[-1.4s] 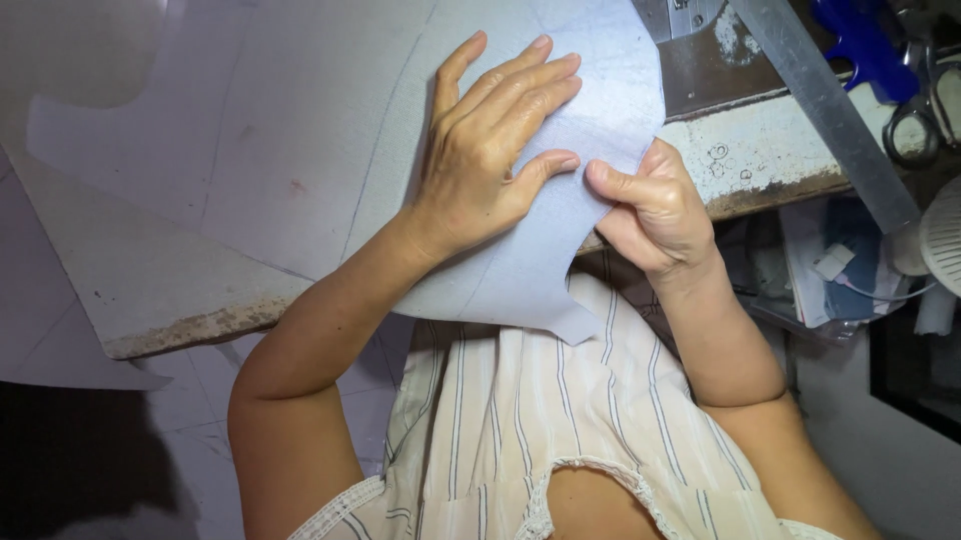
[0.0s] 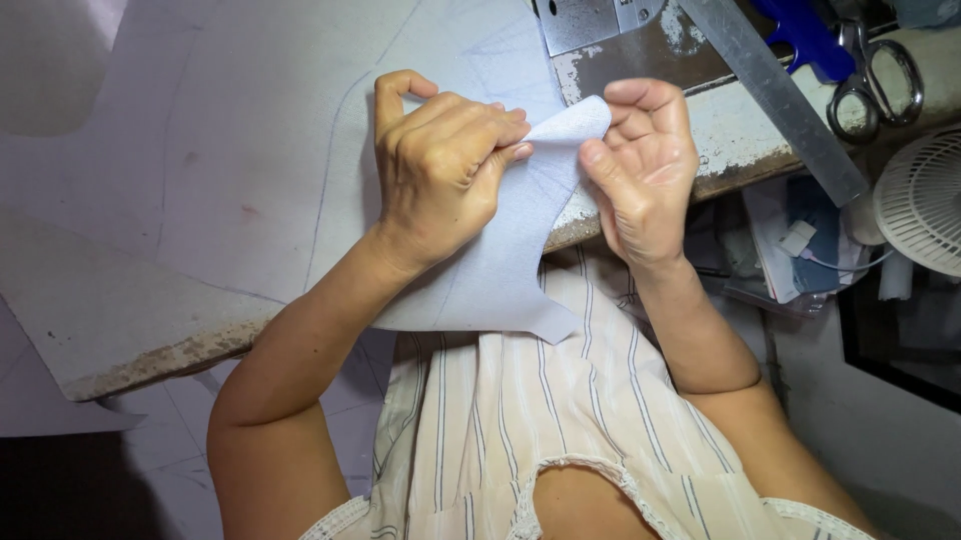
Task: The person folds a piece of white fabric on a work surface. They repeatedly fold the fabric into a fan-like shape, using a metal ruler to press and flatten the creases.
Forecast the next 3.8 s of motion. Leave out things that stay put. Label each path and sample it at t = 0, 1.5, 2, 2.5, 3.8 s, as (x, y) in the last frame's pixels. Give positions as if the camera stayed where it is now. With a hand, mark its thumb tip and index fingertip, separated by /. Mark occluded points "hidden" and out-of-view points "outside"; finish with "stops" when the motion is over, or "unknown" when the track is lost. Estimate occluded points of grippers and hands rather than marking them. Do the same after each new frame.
white fabric piece: (315, 135) (185, 204) (266, 180) (287, 179) (289, 172)
left hand: (532, 125)/(522, 141) (435, 127)/(414, 138) (452, 143)/(460, 142) (447, 128)/(453, 152) (466, 187)/(487, 160)
right hand: (580, 146)/(611, 95) (486, 143)/(503, 147) (504, 186)/(504, 186) (524, 206)/(501, 180) (543, 194)/(514, 183)

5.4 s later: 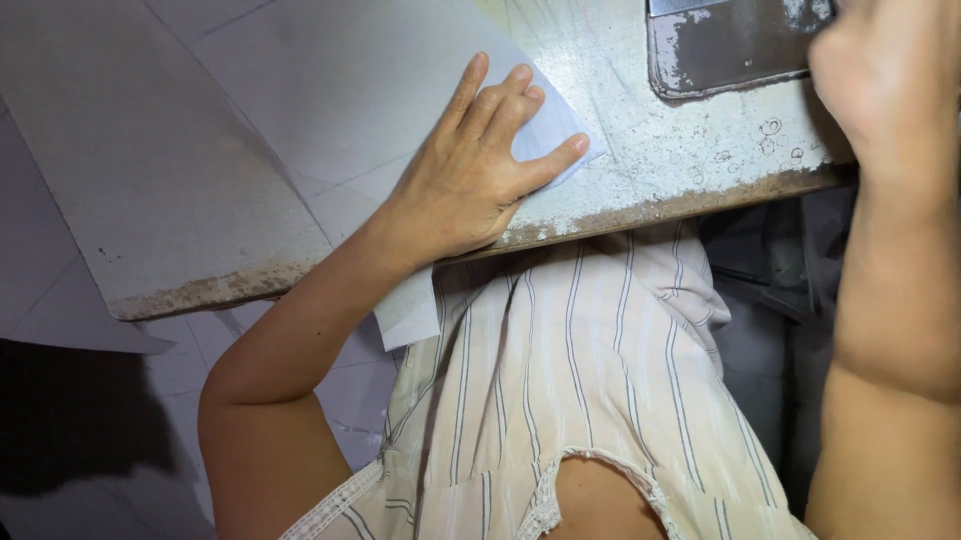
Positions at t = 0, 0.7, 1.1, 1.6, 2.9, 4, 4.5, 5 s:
white fabric piece: (360, 105) (359, 105) (347, 106) (365, 122) (377, 111) (333, 127) (344, 119) (314, 115)
metal ruler: hidden (790, 272) (781, 254) (779, 222) (798, 225) (791, 107) stops
left hand: (507, 149)/(587, 140) (544, 166)/(584, 145) (556, 185)/(583, 147) (532, 170)/(553, 168) (548, 162)/(565, 152) (588, 104)/(531, 89) (553, 146)/(528, 147) (563, 150)/(560, 36)

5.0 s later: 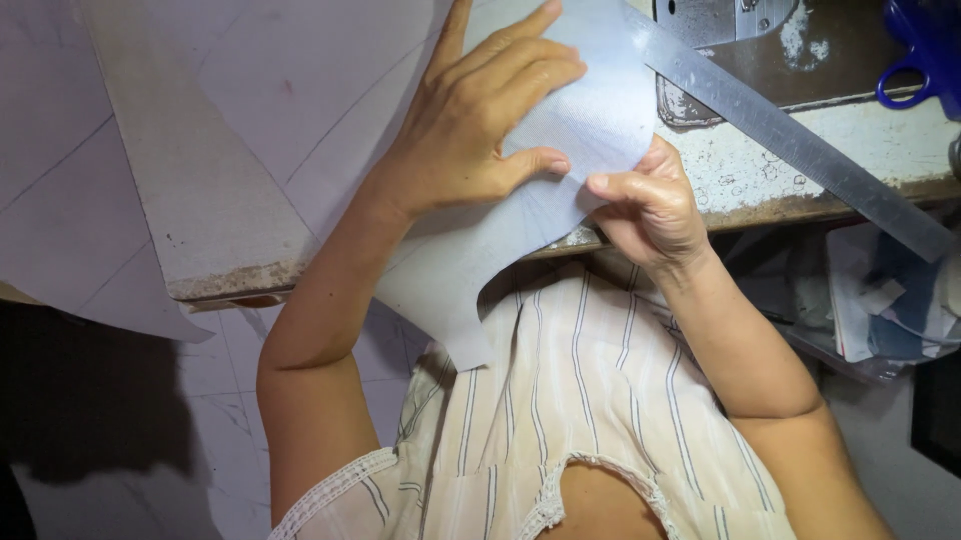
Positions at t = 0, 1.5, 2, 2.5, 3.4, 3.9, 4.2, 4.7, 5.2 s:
white fabric piece: (360, 127) (344, 117) (349, 110) (359, 107) (356, 107) (347, 112) (349, 115) (352, 116) (348, 106)
left hand: (574, 167)/(572, 68) (579, 115)/(530, 122) (581, 113)/(514, 143) (575, 113)/(535, 136) (572, 117)/(531, 135) (582, 130)/(541, 120) (587, 126)/(545, 123) (582, 114)/(539, 138) (562, 116)/(515, 131)
right hand: (589, 181)/(577, 123) (607, 144)/(604, 110) (609, 147)/(612, 122) (622, 142)/(638, 87) (612, 131)/(622, 129) (616, 126)/(626, 133) (619, 125)/(632, 129) (616, 129)/(632, 131) (590, 126)/(598, 146)

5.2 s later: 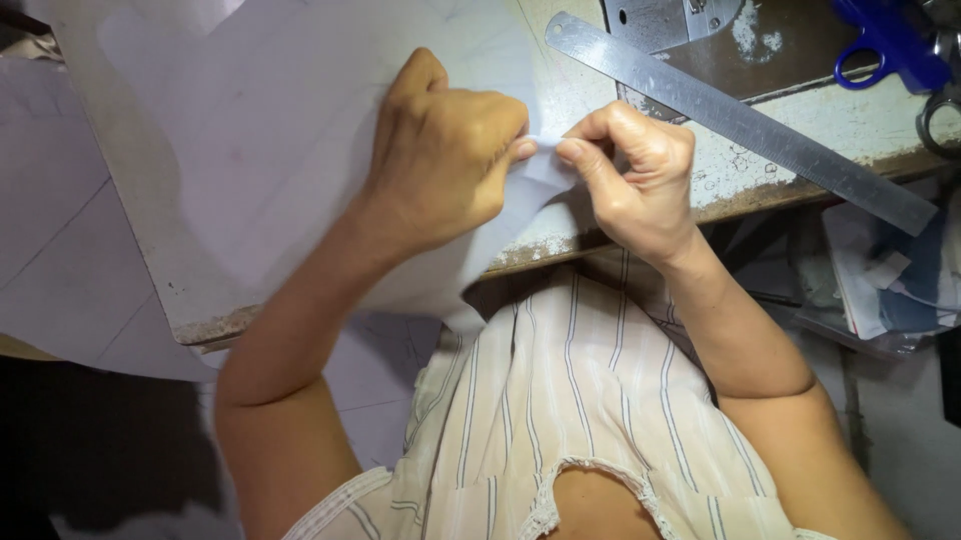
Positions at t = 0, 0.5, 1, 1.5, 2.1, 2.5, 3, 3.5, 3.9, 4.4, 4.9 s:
white fabric piece: (323, 143) (325, 319) (333, 145) (360, 146) (361, 157) (356, 162) (356, 164) (352, 167) (353, 169) (356, 176) (353, 160)
metal ruler: (740, 123) (740, 123) (740, 123) (740, 123) (781, 136) (739, 146) (745, 235) (811, 250) (725, 215) (751, 222) (718, 205)
left hand: (530, 129)/(486, 148) (488, 102)/(491, 106) (511, 126)/(511, 115) (493, 161)/(507, 132) (507, 172)/(528, 141) (514, 177)/(527, 144) (515, 177)/(528, 144) (517, 182)/(521, 152) (518, 182)/(513, 156) (517, 176)/(512, 151) (519, 180)/(499, 141)
right hand: (558, 135)/(569, 154) (511, 145)/(525, 135) (543, 173)/(548, 174) (548, 176)/(542, 167) (629, 69)/(632, 59) (632, 95)/(627, 77) (583, 197)/(556, 145) (610, 198)/(589, 158) (543, 151)/(534, 115) (580, 175)/(568, 133) (540, 143)/(528, 111)

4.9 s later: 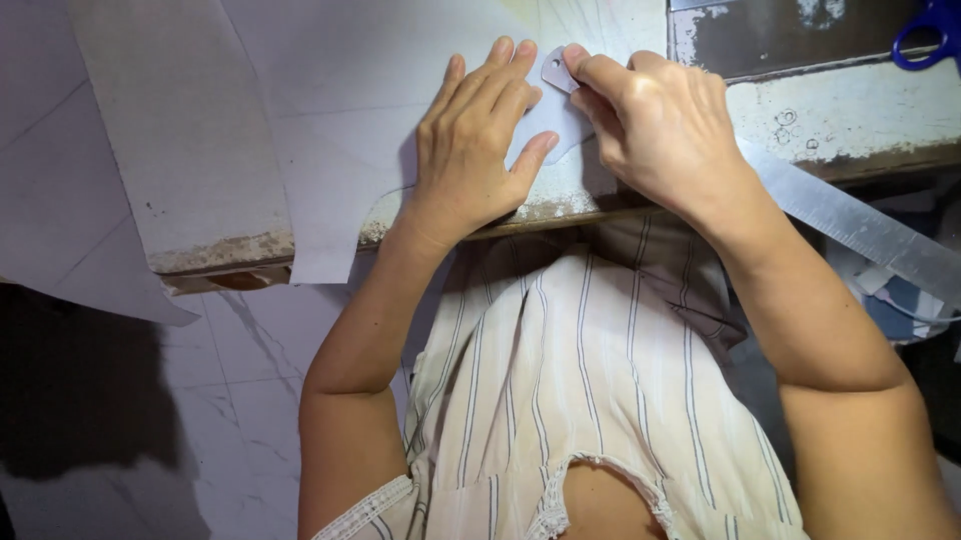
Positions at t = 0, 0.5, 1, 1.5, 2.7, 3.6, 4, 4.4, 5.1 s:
white fabric piece: (375, 90) (374, 94) (370, 78) (340, 9) (380, 64) (369, 85) (361, 69) (361, 64) (364, 53)
metal ruler: (766, 177) (893, 251) (733, 63) (777, 59) (777, 82) stops
left hand: (551, 135)/(536, 88) (550, 132)/(531, 107) (550, 127)/(569, 57) (524, 8)/(519, 27) (574, 160)/outside (584, 84)/(578, 35) (586, 64)/(572, 31) (584, 46)/(552, 47) (579, 30)/(555, 53)
right hand: (582, 94)/(573, 57) (694, 176)/(679, 138) outside outside (615, 94)/(602, 55) (627, 95)/(614, 51) (637, 79)/(618, 42) (643, 69)/(620, 28) (633, 72)/(636, 48)

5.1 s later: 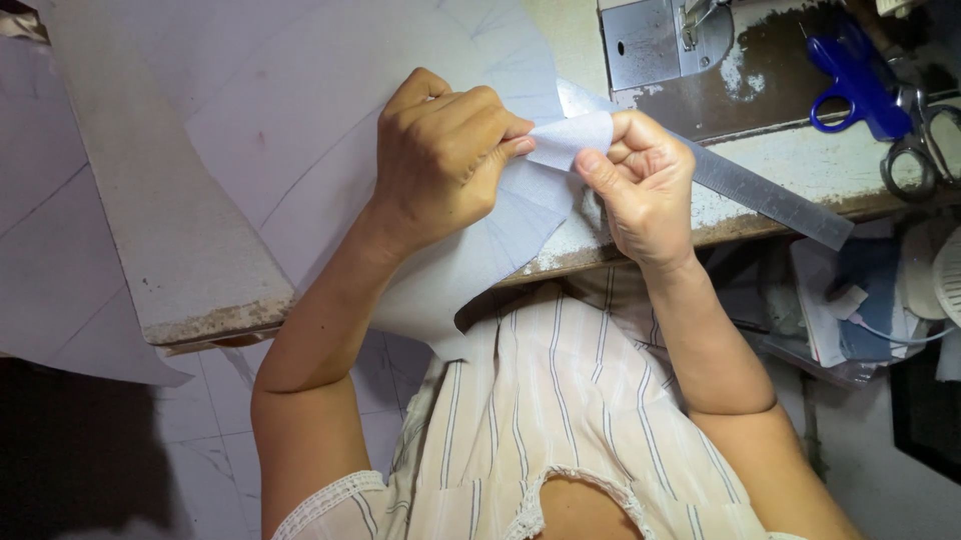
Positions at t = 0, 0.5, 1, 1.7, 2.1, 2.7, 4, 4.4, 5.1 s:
white fabric piece: (345, 150) (343, 147) (346, 146) (341, 154) (343, 159) (337, 159) (283, 171) (324, 180) (334, 178)
left hand: (530, 123)/(510, 144) (530, 118)/(514, 146) (533, 118)/(514, 146) (535, 126)/(510, 156) (540, 127)/(507, 157) (532, 141)/(506, 147) (468, 151)/(460, 127) (456, 173)/(481, 165) (466, 200)/(510, 162)
right hand: (580, 153)/(583, 132) (581, 146)/(587, 103) (578, 144)/(584, 126) (582, 140)/(582, 142) (569, 139)/(582, 150) (563, 126)/(574, 158) (498, 159)/(515, 157) (493, 162)/(524, 151) (559, 171)/(544, 139)

